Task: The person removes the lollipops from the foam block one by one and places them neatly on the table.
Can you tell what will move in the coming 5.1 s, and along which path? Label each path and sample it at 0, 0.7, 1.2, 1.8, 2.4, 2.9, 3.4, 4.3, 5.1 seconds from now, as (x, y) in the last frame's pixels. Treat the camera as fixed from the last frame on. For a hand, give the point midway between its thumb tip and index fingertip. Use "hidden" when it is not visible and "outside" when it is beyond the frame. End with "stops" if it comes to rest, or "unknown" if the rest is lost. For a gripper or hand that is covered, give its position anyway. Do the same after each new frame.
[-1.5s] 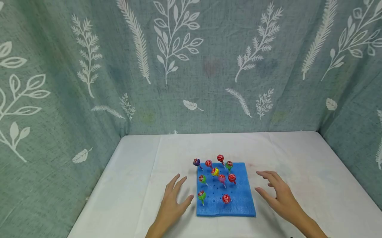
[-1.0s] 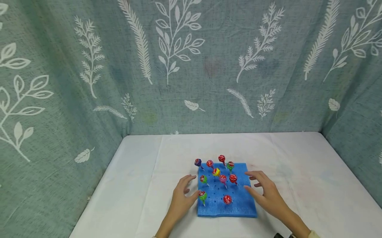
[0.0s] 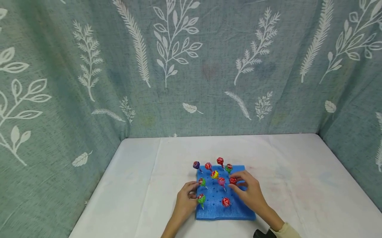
red lollipop: (233, 180) (237, 178) (243, 172) (250, 166) (255, 161) (254, 160) (253, 158) (249, 158) (249, 159)
right hand: (223, 181) (226, 177) (233, 171) (240, 166) (245, 159) (244, 159) (242, 157) stops

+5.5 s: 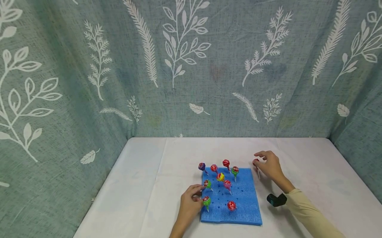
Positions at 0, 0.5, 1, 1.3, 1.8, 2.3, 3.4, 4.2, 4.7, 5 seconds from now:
green lollipop: (235, 171) (235, 171) (235, 171) (235, 171) (235, 171) (235, 172) (240, 168) (251, 166) (255, 165) (258, 165)
right hand: (247, 158) (242, 158) (236, 162) (232, 166) (227, 170) (225, 172) (231, 167) (242, 165) (246, 164) (248, 164)

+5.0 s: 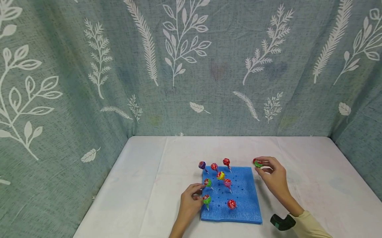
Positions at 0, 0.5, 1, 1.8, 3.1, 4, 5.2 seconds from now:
green lollipop: (258, 164) (262, 163) (266, 162) stops
right hand: (248, 163) (253, 161) (256, 161) (259, 160) (258, 158) (257, 160) (250, 154)

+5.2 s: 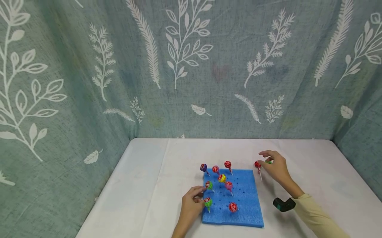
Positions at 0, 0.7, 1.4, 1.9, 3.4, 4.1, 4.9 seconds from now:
dark red lollipop: (227, 165) (227, 165) (227, 165) (228, 165) (237, 159) (250, 157) (264, 159)
right hand: (251, 157) (236, 159) (221, 164) (219, 166) (228, 160) (241, 157) (254, 158)

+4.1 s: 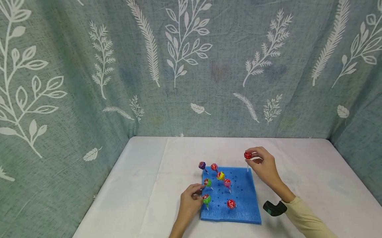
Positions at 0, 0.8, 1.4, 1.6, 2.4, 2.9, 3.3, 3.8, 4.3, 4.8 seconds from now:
dark red lollipop: (248, 155) (262, 157) (270, 156) (272, 156) (279, 157) (281, 159) (279, 160) (277, 160) stops
right hand: (239, 155) (252, 156) (260, 155) (262, 154) (268, 155) (271, 157) (270, 158) stops

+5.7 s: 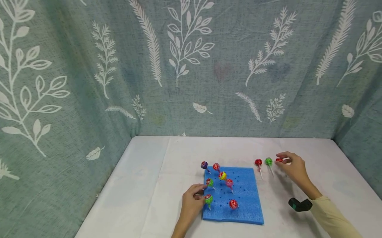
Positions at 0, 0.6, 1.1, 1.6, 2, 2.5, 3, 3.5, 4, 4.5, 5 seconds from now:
red lollipop: (233, 204) (233, 204) (233, 204) (233, 204) (233, 204) (233, 204) (234, 204) (234, 202) (238, 195) (246, 187) (256, 181)
right hand: (268, 158) (259, 163) (250, 170) (243, 178) (237, 186) (230, 194) (224, 203) (224, 202) (227, 194) (235, 187) (245, 180)

